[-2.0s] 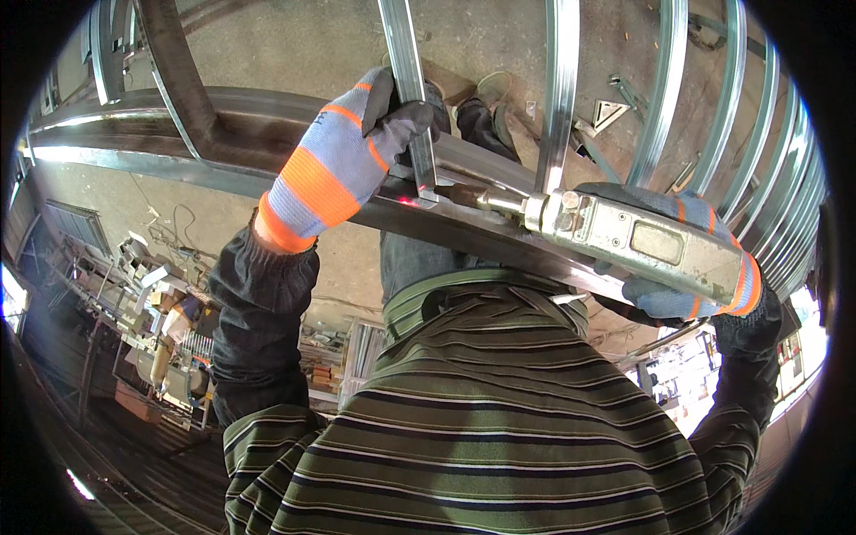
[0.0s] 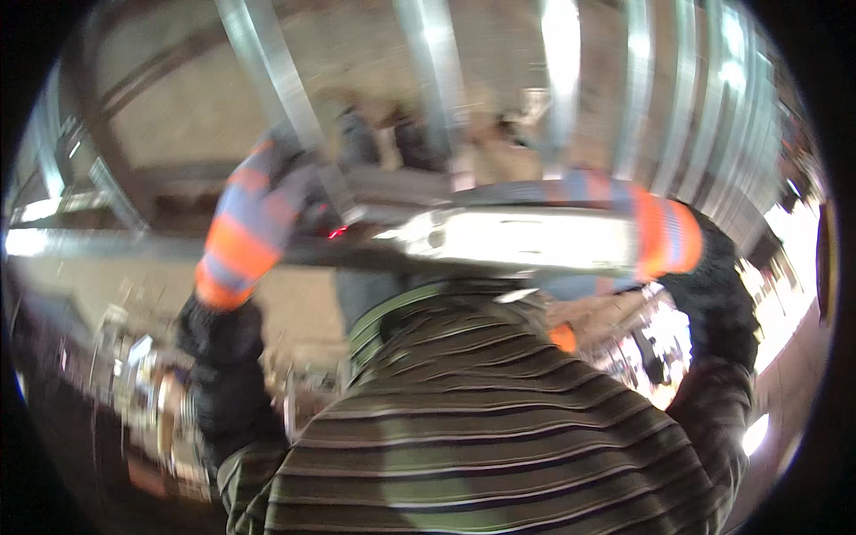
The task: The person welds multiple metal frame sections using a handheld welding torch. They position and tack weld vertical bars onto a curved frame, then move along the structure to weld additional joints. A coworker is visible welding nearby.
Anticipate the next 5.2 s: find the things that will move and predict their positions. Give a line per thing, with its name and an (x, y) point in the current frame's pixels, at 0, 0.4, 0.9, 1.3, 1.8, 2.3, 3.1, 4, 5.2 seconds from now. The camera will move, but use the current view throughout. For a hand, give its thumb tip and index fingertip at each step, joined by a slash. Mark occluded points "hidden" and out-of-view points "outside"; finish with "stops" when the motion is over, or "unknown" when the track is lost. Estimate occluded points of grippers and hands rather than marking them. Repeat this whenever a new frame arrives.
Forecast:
handheld laser welding torch: (515, 238) (423, 212) (418, 211) (435, 218) (443, 219) (595, 239) (579, 234) (514, 222) (527, 223)
left hand: (296, 168)/(316, 141) (271, 158)/(273, 138) (256, 159)/(255, 146) (251, 167)/(251, 143) (256, 166)/(259, 139) (211, 170)/(214, 134) (248, 135)/(213, 93) (301, 151)/(275, 86) (231, 145)/(224, 102)
right hand: (550, 299)/(476, 223) (462, 272)/(428, 196) (465, 273)/(435, 193) (476, 277)/(443, 201) (474, 273)/(446, 202) (638, 299)/(587, 217) (613, 286)/(557, 208) (556, 275)/(485, 211) (566, 259)/(504, 202)

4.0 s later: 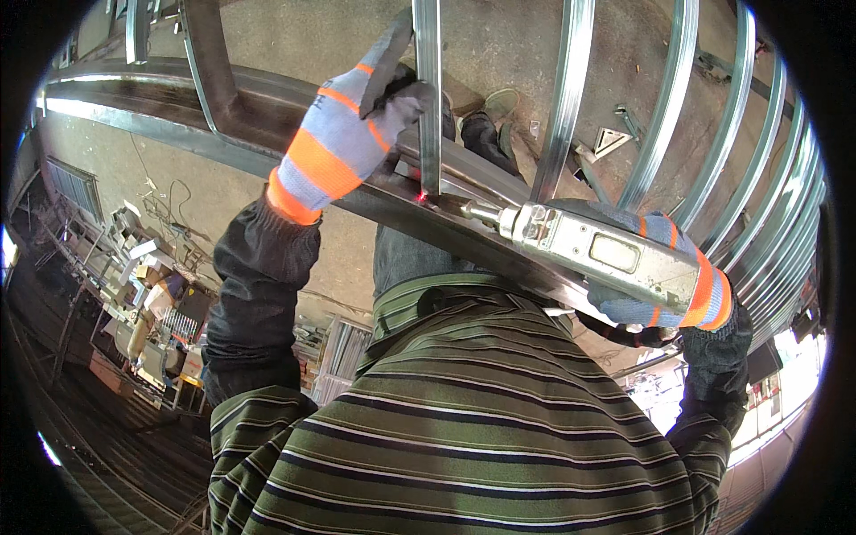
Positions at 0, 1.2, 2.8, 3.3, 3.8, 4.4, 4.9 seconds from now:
handheld laser welding torch: (588, 247) (598, 253) (657, 302) (657, 300) (653, 297) (643, 294) hidden
left hand: (413, 108)/(409, 37) (355, 72)/(362, 29) (544, 177)/(523, 97) (518, 162)/(520, 91) (520, 165)/(516, 92) (521, 163)/(517, 85) (535, 168)/(521, 86)
right hand: (608, 307)/(566, 229) (619, 296)/(586, 227) (661, 347)/(642, 272) (662, 344)/(638, 274) (655, 343)/(633, 277) (638, 339)/(626, 274) unknown

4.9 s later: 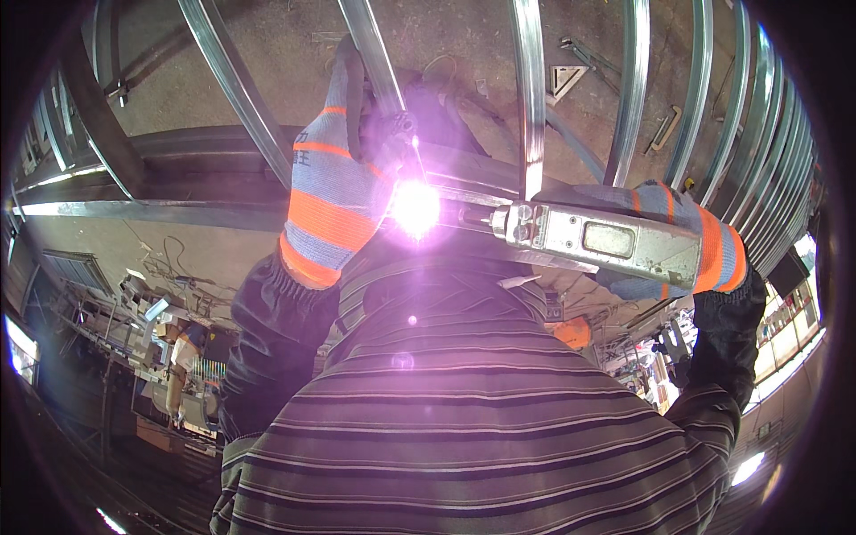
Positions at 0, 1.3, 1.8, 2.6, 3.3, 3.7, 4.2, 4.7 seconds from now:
handheld laser welding torch: hidden (603, 246) (557, 205) (506, 198) (514, 200) (511, 199) (572, 207) (533, 320)
left hand: (404, 124)/(354, 48) (397, 134)/(355, 52) (167, 120)/(147, 94) (156, 131)/(143, 104) (144, 133)/(138, 109) (151, 143)/(141, 116) (93, 204)/(75, 188) (318, 190)/(326, 151)

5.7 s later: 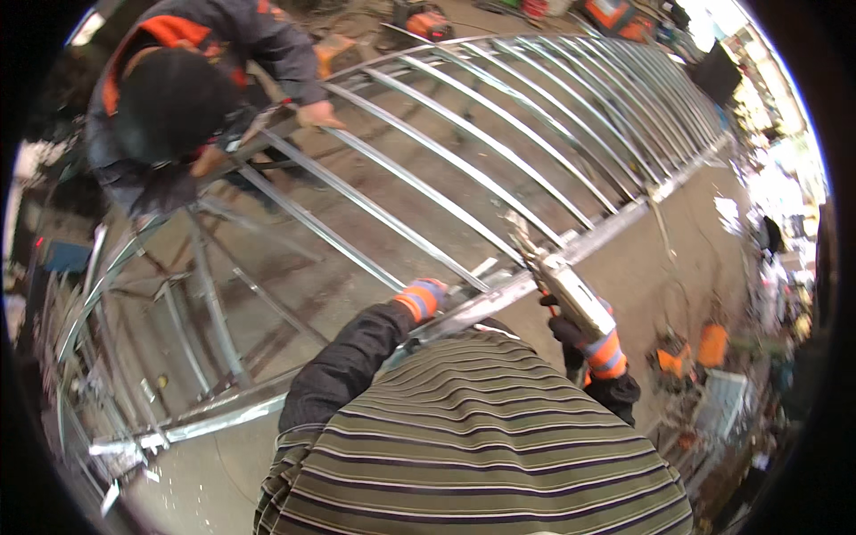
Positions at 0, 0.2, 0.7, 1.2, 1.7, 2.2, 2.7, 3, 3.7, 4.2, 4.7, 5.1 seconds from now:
handheld laser welding torch: (568, 288) (571, 270) (566, 250) (570, 294) (566, 327) (557, 315) (565, 413) (529, 437) (513, 447) (557, 419) (546, 370) (544, 337)
square galvanized steel bar: hidden hidden hidden (359, 317) (359, 317) (359, 317) (404, 308) (414, 306) (413, 337) (388, 353) (276, 372) (273, 328)
left hand: (444, 302)/(441, 297) (441, 304)/(440, 297) (439, 304)/(439, 298) (464, 299)/(465, 295) (464, 292)/(464, 284) (460, 299)/(452, 294) (444, 376)/(443, 365) (404, 333)/(395, 319) (416, 348)/(416, 341) (383, 413)/(367, 406) (305, 407)/(316, 407) (269, 333)/(287, 329)
right hand: (553, 325)/(555, 281) (561, 306)/(556, 272) (567, 283)/(556, 260) (554, 329)/(548, 308) (546, 364)/(546, 333) (548, 344)/(540, 316) (545, 419)/(555, 403) (518, 438)/(529, 429) (506, 449)/(516, 436) (542, 435)/(562, 415) (531, 396)/(538, 371) (531, 364)/(531, 340)

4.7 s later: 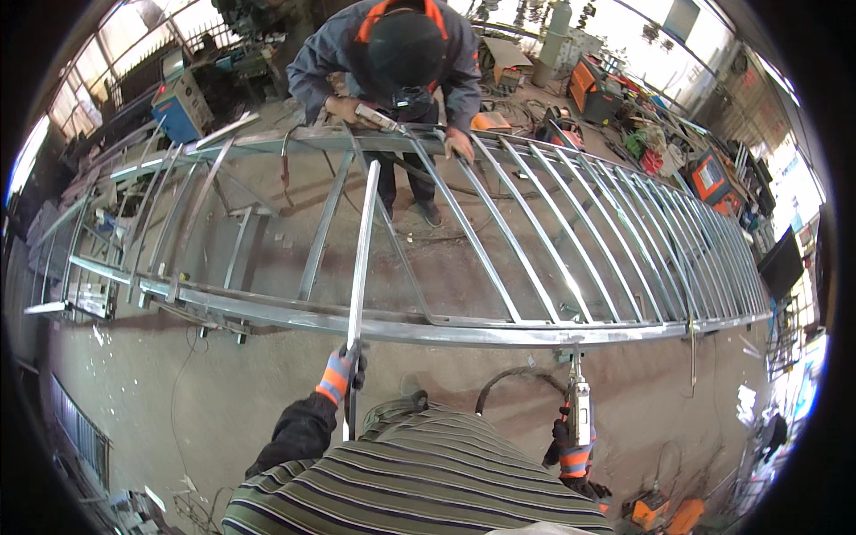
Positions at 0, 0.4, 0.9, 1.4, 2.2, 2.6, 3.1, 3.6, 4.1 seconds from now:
handheld laser welding torch: (579, 404) (595, 361) (595, 312) (607, 306) (639, 311) (661, 285) (624, 239) (554, 252) (551, 268)
square galvanized steel bar: (358, 294) (375, 265) (396, 239) (424, 245) (449, 241) (441, 232) (438, 223) (452, 254) (450, 263)
left hand: (357, 342)/(362, 350) (368, 269)/(380, 278) (400, 235)/(394, 236) (428, 235)/(400, 227) (460, 264)/(448, 253) (466, 273)/(440, 259) (455, 266)/(451, 265) (455, 285)/(448, 276) (451, 279)/(431, 266)
right hand: (557, 426)/(572, 404) (576, 383)/(584, 361) (588, 333)/(593, 303) (600, 328)/(599, 306) (615, 334)/(616, 323) (646, 320)/(640, 307) (620, 239)/(610, 250) (572, 247)/(556, 263) (569, 263)/(544, 266)

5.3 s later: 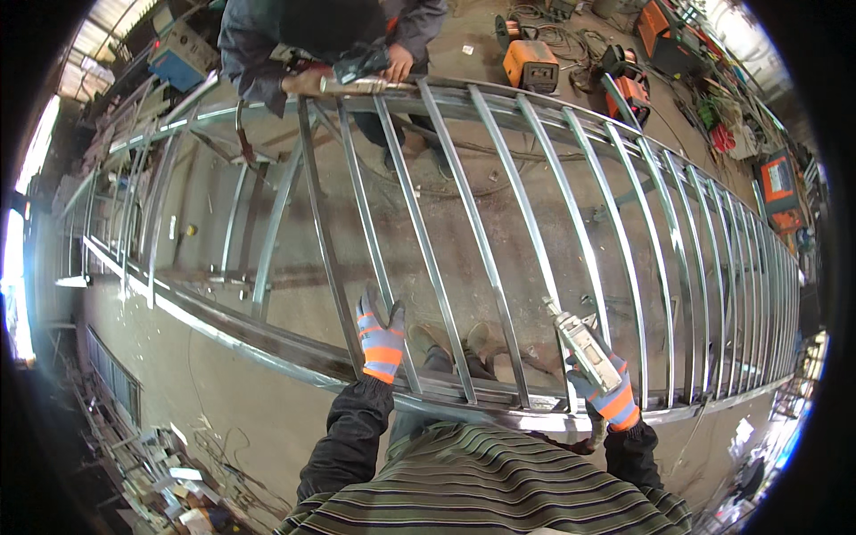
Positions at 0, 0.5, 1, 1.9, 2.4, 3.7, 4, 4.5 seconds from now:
handheld laser welding torch: (586, 350) (604, 401) (587, 388) (512, 431) (509, 435) (526, 445) stops
square galvanized steel bar: (370, 241) (358, 184) stops
left hand: (404, 307)/(373, 285) (498, 130)/(483, 99) (502, 181)/(518, 154) (475, 156)/(498, 142) (478, 154)/(499, 142) (496, 166)/(513, 151) stops
right hand: (573, 381)/(581, 340) (584, 423)/(596, 401) (559, 404)/(561, 392) (482, 431)/(527, 422) (477, 434)/(522, 427) (488, 443)/(506, 433) stops

